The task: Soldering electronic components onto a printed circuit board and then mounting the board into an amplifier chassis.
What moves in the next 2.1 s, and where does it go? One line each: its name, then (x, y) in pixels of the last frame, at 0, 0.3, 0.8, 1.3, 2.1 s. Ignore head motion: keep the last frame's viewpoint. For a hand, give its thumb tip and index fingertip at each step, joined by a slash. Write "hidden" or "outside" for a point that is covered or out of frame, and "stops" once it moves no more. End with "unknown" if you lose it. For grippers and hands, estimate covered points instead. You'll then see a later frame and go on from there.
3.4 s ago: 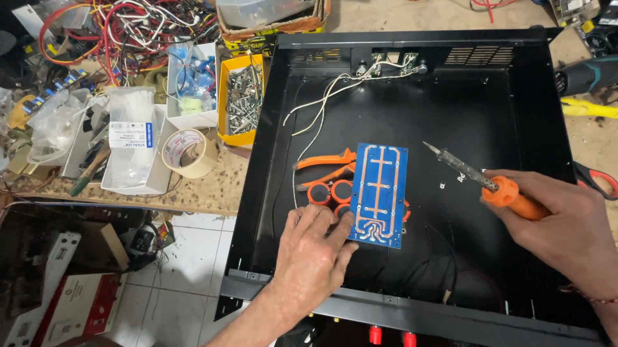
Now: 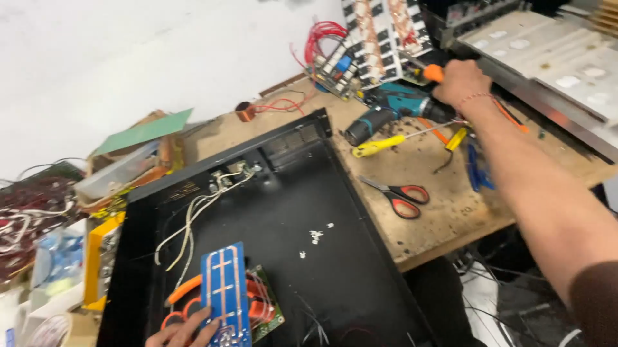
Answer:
orange-handled soldering iron: (431, 71) (443, 22) (226, 149) (328, 211) (276, 244)
blue desoldering pump: (473, 167) (473, 167) (318, 182) (126, 263) (188, 299)
left hand: (208, 342)/(217, 319) outside/(209, 309) (286, 263)/(275, 227) outside/(96, 298) (135, 346)/(128, 329)
right hand: (438, 91)/(449, 78) (433, 45)/(460, 56) (197, 183)/(246, 261) (322, 244)/(345, 267) (283, 280)/(311, 266)

